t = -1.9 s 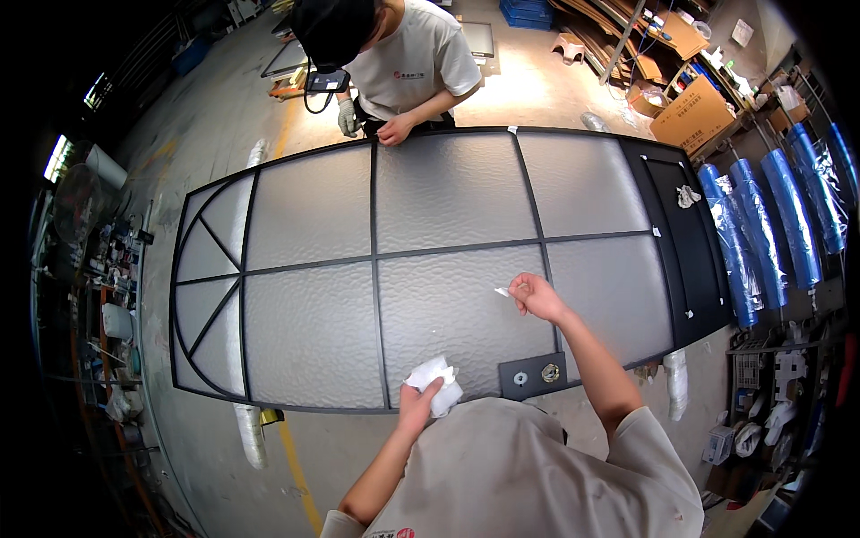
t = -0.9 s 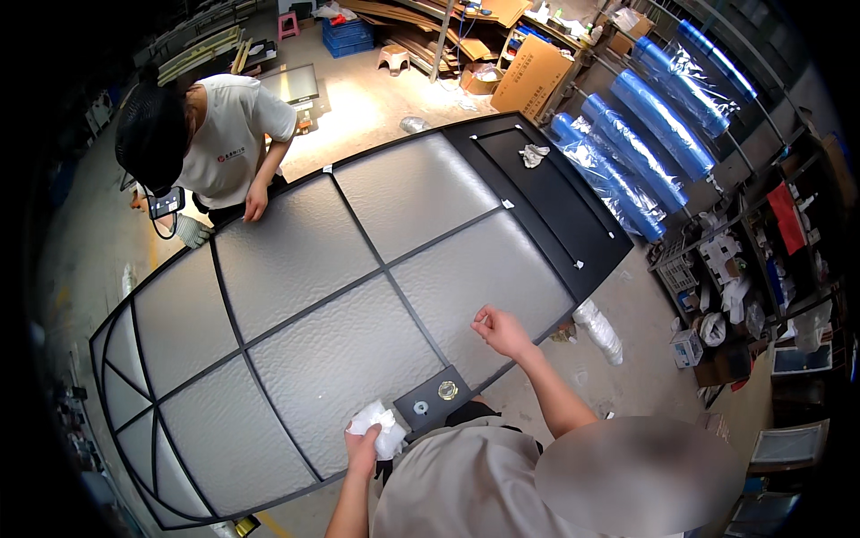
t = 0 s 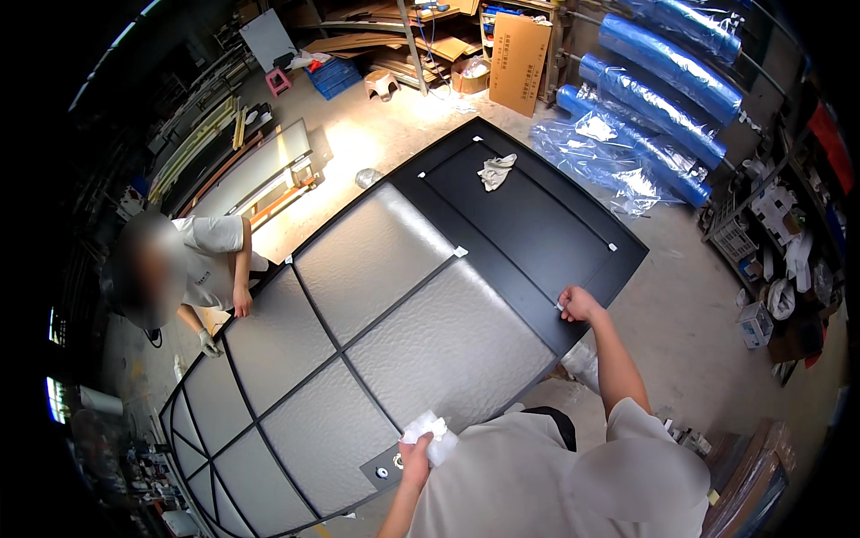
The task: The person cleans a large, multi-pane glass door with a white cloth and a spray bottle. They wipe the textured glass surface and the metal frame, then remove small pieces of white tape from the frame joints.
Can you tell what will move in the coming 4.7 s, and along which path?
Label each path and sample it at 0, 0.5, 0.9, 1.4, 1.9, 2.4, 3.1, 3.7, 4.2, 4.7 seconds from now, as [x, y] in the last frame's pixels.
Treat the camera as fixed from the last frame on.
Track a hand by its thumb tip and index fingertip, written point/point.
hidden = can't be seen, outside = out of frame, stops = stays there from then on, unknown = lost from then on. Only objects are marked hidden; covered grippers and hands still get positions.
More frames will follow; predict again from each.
small white tape piece: [559, 307] [560, 308] [558, 309] [502, 365] [429, 427] [431, 411] [438, 423] hidden hidden hidden
right hand: [564, 302]/[561, 302] [567, 305]/[568, 307] [564, 307]/[572, 289] [543, 318]/[545, 301] [440, 440]/[433, 419] [441, 420]/[439, 407] [437, 428]/[438, 425] [446, 368]/[449, 358] [469, 253]/[477, 248] [455, 244]/[462, 245]

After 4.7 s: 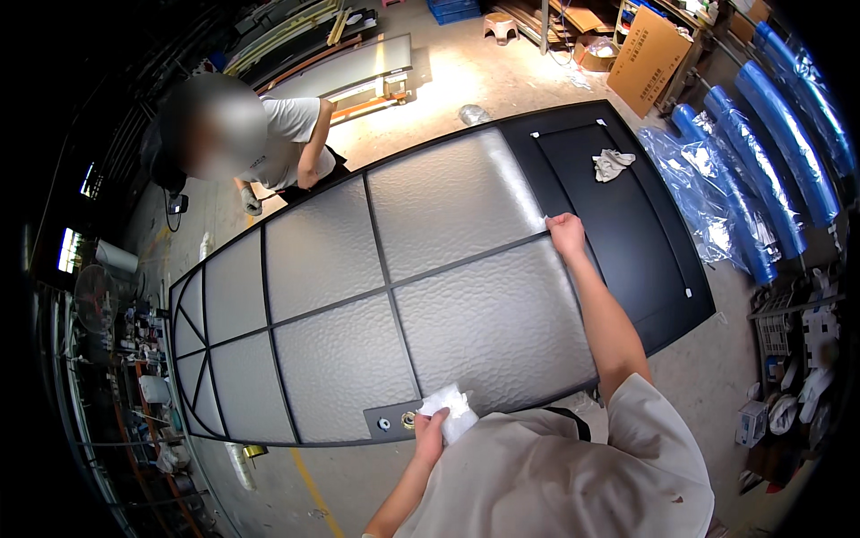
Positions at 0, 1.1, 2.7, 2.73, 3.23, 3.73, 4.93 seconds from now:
crumpled white cloth: [449, 412] [445, 414] [460, 401] [462, 400] [467, 393] [469, 390] [465, 400]
small white tape piece: [688, 292] [688, 292] hidden hidden hidden hidden [474, 400]
left hand: [445, 409]/[449, 401] [441, 411]/[441, 403] [458, 401]/[460, 394] stops
right hand: [546, 220]/[552, 224] [596, 296]/[605, 306] [692, 281]/[691, 282] [692, 282]/[691, 282] [696, 285]/[698, 284] [714, 259]/[714, 259] [497, 390]/[495, 388]

